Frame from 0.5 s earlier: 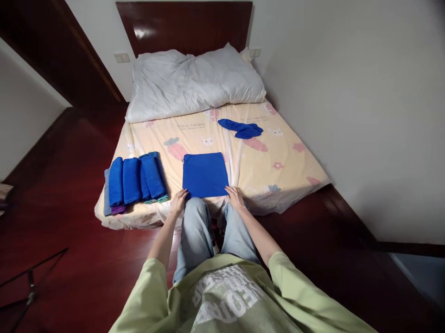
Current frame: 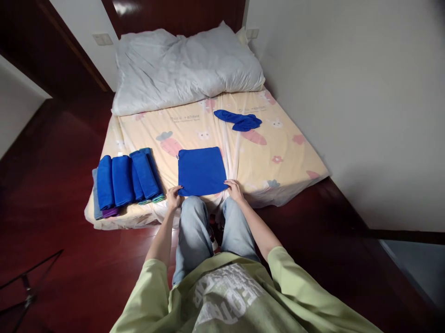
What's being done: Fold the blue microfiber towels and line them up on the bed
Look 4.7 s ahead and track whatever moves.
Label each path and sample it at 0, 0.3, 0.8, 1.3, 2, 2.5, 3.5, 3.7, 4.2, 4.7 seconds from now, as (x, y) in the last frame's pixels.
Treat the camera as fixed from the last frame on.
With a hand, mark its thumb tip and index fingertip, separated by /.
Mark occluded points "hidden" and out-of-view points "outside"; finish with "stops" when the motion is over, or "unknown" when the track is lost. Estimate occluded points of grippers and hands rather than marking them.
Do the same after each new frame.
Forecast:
left hand: (178, 193)/(183, 187) (179, 188)/(181, 187) (179, 184)/(180, 184) (179, 183)/(179, 183) (186, 188)/(185, 179) (184, 185)/(189, 177) (178, 194)/(181, 189) (179, 190)/(180, 189) (177, 185)/(178, 188) (178, 186)/(179, 191)
right hand: (229, 188)/(222, 184) (228, 184)/(225, 183) (226, 177)/(226, 179) (226, 176)/(226, 178) (225, 182)/(222, 176) (223, 181)/(215, 174) (228, 187)/(224, 183) (227, 186)/(225, 183) (227, 178)/(230, 184) (227, 179)/(231, 185)

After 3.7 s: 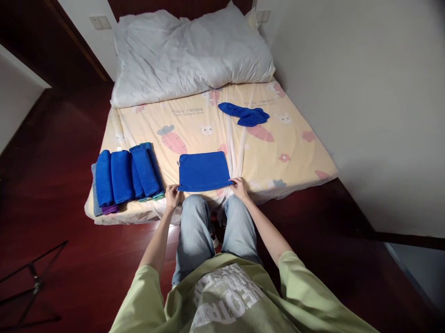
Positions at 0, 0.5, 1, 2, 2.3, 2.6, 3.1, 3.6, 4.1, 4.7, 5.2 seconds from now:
left hand: (179, 188)/(181, 186) (178, 182)/(179, 186) (179, 184)/(180, 188) (185, 189)/(189, 178) (183, 189)/(188, 178) (180, 192)/(183, 183) (180, 184)/(180, 182) (181, 184)/(178, 182) (183, 185)/(184, 182) (181, 191)/(186, 180) (180, 177)/(178, 174)
right hand: (230, 184)/(228, 181) (230, 176)/(233, 182) (230, 177)/(234, 184) (228, 184)/(222, 174) (230, 183)/(223, 176) (231, 184)/(227, 177) (231, 178)/(231, 180) (232, 178)/(233, 183) (229, 181)/(225, 176) (230, 184)/(223, 177) (226, 174)/(228, 177)

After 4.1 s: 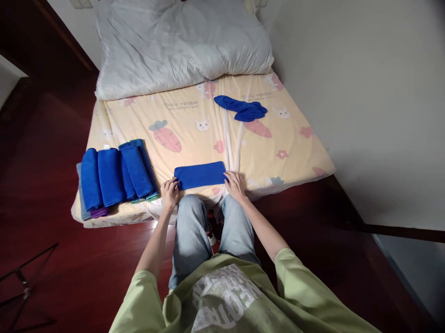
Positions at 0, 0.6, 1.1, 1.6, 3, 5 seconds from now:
blue microfiber towel: (200, 176) (201, 176) (200, 174) (203, 174) (122, 174) (122, 174)
left hand: (178, 185)/(179, 182) (176, 191)/(181, 179) (175, 177)/(172, 174) (182, 180)/(183, 175) (187, 208)/(191, 198) unknown
right hand: (226, 180)/(222, 174) (227, 182)/(220, 176) (223, 173)/(225, 175) (219, 177)/(215, 173) (182, 179)/(174, 173) (247, 131)/(241, 125)

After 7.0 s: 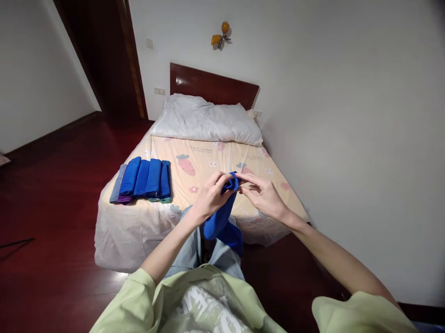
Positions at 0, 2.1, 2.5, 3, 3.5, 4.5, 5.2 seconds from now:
blue microfiber towel: (222, 215) (220, 202) (232, 191) (232, 202) (236, 164) (225, 191) (220, 195)
left hand: (234, 187)/(235, 179) (148, 152)/(147, 153) (156, 156)/(154, 157) (172, 161)/(166, 163) (179, 141)/(176, 145) (183, 190)/(184, 190) (190, 171)/(188, 171)

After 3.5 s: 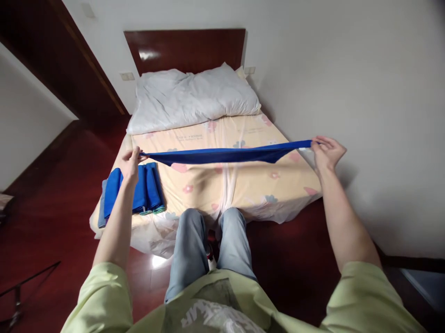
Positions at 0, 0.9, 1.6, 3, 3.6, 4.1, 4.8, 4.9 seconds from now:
blue microfiber towel: (224, 155) (222, 183) (219, 187) (217, 178) stops
left hand: (140, 148)/(141, 153) (174, 196)/(176, 194) (180, 169)/(178, 169) (185, 192)/(179, 184) (190, 198)/(186, 189) (199, 242)/(197, 227) stops
right hand: (310, 144)/(313, 140) (275, 190)/(274, 187) (259, 164)/(260, 162) (265, 187)/(268, 180) (250, 194)/(254, 185) (231, 238)/(230, 223) (227, 213)/(223, 210) (226, 207)/(223, 205)

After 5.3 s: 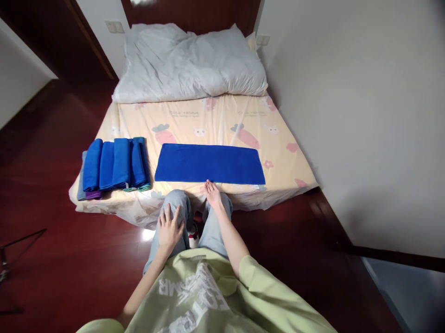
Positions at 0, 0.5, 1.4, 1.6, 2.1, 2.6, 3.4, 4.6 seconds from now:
blue microfiber towel: (210, 164) (210, 164) (211, 167) (211, 166) (214, 159) (215, 113) (201, 159) (188, 161)
left hand: (182, 220)/(179, 206) (195, 172)/(197, 174) (215, 147)/(213, 150) (215, 142)/(214, 145) (215, 123)/(213, 127) (164, 43)/(160, 55) (101, 133)/(103, 134) (166, 180)/(162, 184)
right hand: (213, 184)/(208, 181) (213, 181)/(212, 179) (213, 180)/(210, 181) (213, 180)/(210, 182) (228, 175)/(222, 180) (286, 88)/(273, 107) (275, 145)/(282, 134) (206, 174)/(211, 175)

